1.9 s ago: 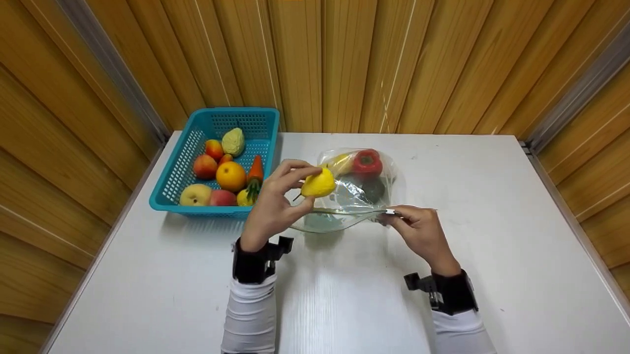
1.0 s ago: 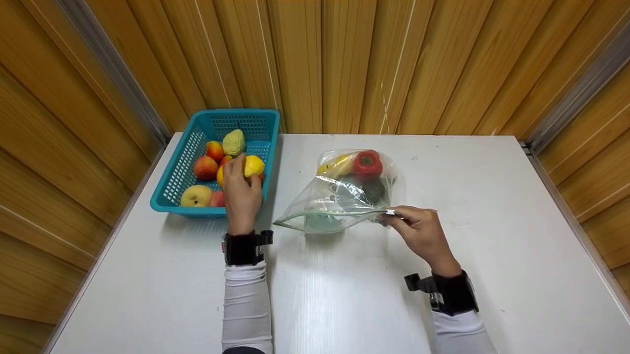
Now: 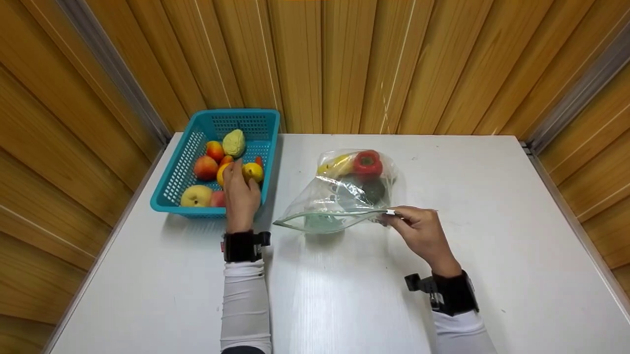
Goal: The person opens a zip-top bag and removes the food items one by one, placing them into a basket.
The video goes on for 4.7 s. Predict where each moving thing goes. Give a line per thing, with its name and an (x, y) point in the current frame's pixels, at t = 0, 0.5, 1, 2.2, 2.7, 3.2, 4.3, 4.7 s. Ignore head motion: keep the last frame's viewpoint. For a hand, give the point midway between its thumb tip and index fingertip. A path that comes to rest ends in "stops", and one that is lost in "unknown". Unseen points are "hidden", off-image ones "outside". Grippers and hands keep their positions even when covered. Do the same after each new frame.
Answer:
yellow pear: (253, 172) (257, 171) (253, 164) (259, 146) stops
left hand: (251, 171) (260, 177) (268, 186) (348, 231) (351, 211) unknown

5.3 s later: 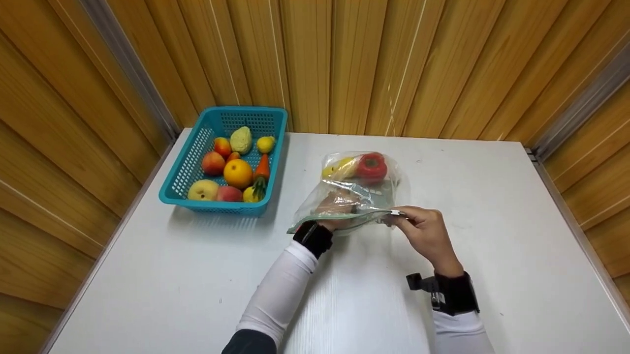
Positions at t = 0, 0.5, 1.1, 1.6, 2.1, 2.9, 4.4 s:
dark green avocado: (359, 202) (350, 208) (344, 212) (342, 223) (335, 227) (313, 198) (256, 171)
left hand: (366, 207) (360, 213) (354, 219) (354, 230) (352, 232) (325, 200) (256, 169)

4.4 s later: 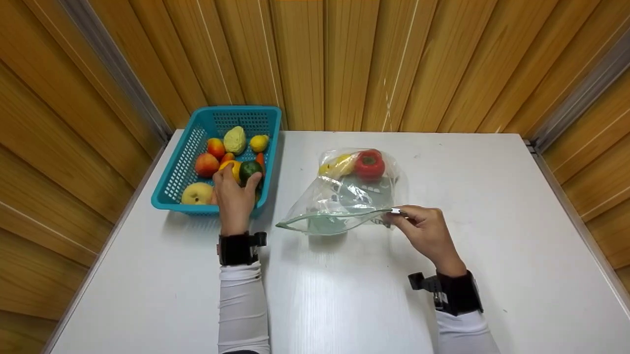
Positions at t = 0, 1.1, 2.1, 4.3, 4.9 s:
dark green avocado: (250, 173) (237, 179) stops
left hand: (250, 170) (345, 229) (349, 223) unknown

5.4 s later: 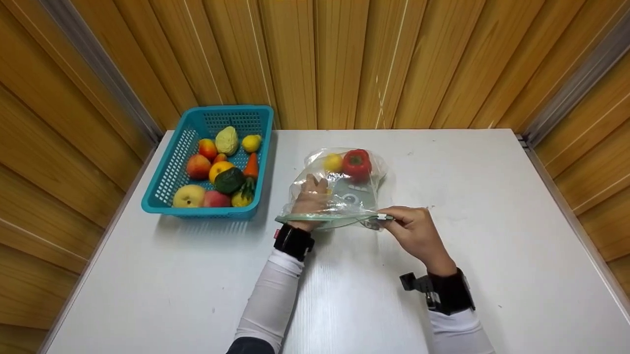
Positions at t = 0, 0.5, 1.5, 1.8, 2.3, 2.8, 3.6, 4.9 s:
yellow pear: (321, 190) (340, 214) (338, 223) (335, 221) (327, 199) (305, 172) (281, 148) (251, 152)
left hand: (334, 197) (345, 219) (342, 228) (345, 226) (338, 202) (314, 173) (290, 147) (257, 157)

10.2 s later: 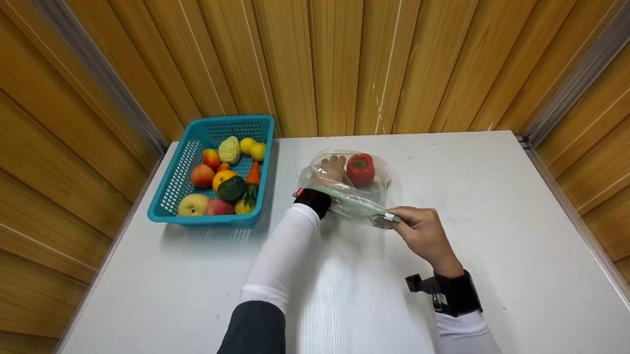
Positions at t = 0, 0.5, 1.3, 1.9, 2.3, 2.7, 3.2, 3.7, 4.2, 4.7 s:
yellow pear: (335, 163) hidden hidden (335, 213) (336, 218) (334, 222) (324, 215) (296, 189) (273, 160) hidden
left hand: (356, 177) (355, 187) (347, 199) (346, 209) (340, 219) (339, 224) (334, 220) (308, 193) (284, 163) unknown

